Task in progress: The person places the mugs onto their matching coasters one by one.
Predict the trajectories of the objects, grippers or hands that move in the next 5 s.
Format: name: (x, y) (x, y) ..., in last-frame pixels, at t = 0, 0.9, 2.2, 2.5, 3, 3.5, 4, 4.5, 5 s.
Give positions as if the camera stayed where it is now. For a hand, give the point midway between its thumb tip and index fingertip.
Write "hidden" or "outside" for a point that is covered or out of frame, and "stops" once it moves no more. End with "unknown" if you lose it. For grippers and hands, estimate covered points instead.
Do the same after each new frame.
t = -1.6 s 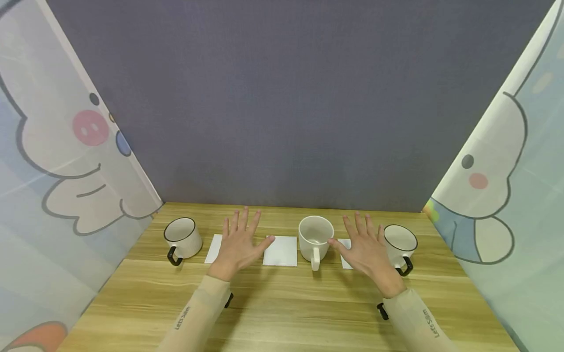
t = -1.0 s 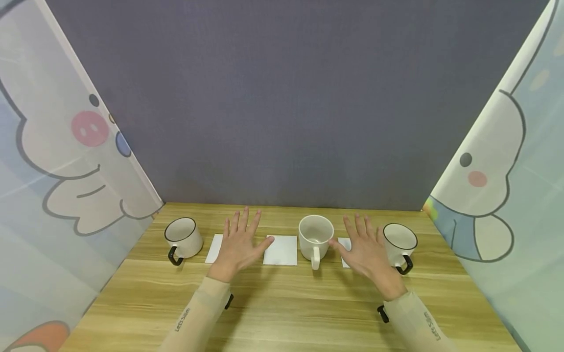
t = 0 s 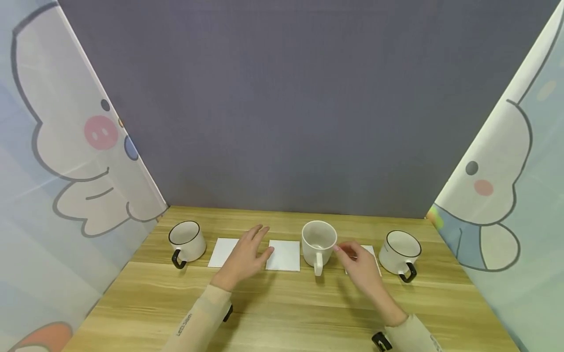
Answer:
left hand: (269, 242) (271, 251) (270, 265) stops
right hand: (337, 251) (327, 267) (319, 265) (317, 265) (313, 266) stops

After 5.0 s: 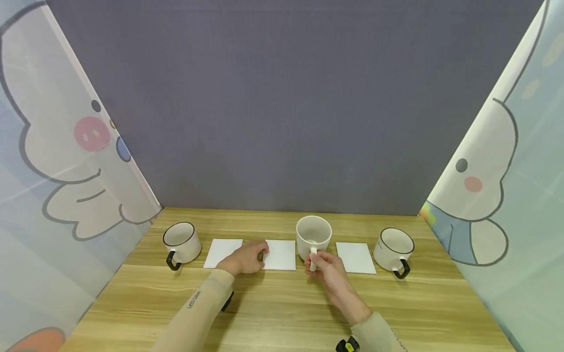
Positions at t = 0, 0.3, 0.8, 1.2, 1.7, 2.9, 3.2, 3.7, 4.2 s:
plain white ceramic mug: (313, 240) (313, 239) (312, 237) (312, 237) (311, 237) (303, 236) (302, 235) (299, 234) (296, 232)
right hand: (307, 262) (308, 261) (307, 260) (307, 259) (305, 260) (296, 258) (295, 257) (291, 257) (287, 253)

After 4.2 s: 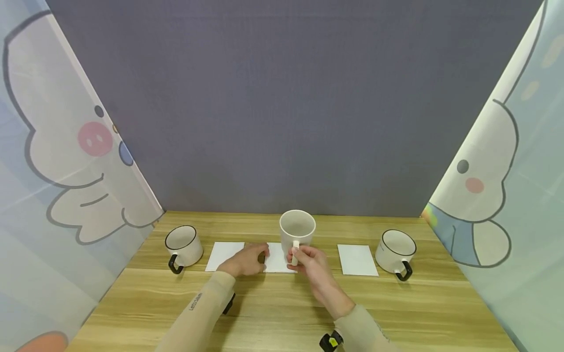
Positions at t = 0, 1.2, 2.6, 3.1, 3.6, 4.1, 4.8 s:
plain white ceramic mug: (297, 235) (292, 235) (285, 237) (283, 237) stops
right hand: (288, 255) (283, 255) (275, 257) (273, 257) (271, 258) (270, 259) (269, 263)

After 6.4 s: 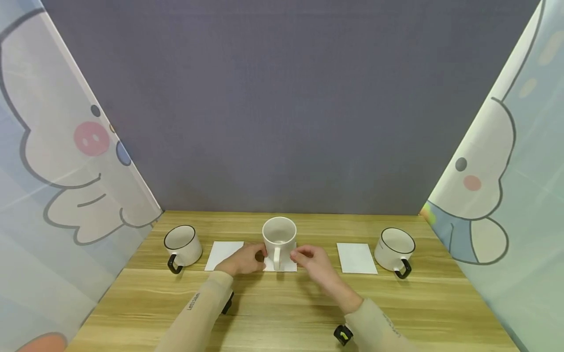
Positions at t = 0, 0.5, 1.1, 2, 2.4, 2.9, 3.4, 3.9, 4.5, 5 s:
right hand: (290, 258) (298, 255) (313, 251) (335, 244) (343, 243) (360, 241) (373, 241) (388, 243) (404, 247) (415, 252)

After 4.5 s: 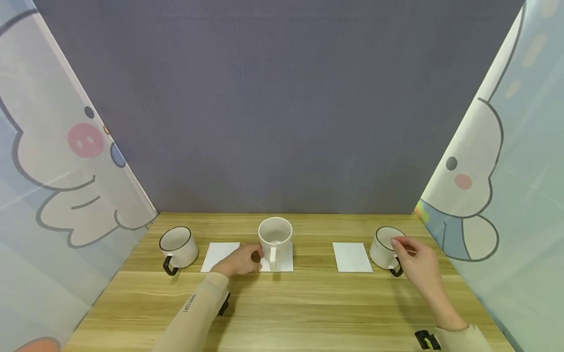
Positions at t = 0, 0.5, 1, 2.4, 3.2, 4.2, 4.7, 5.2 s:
left hand: (259, 269) (258, 269) (259, 269) (259, 269) (259, 268) (254, 265) (250, 251) (260, 240)
right hand: (398, 244) (409, 249) (412, 255) (402, 267) stops

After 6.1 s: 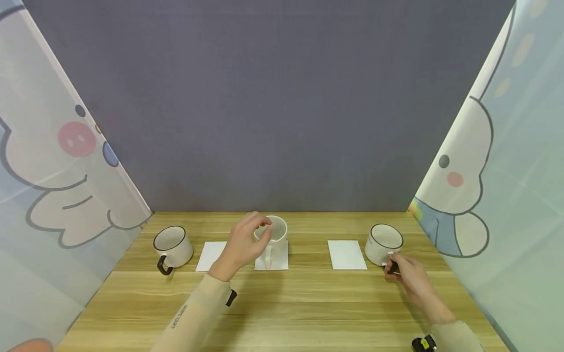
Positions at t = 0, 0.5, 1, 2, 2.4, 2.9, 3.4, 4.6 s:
left hand: (269, 230) (286, 225) (300, 224) (326, 235) (333, 241) (335, 246) (337, 249) (334, 263)

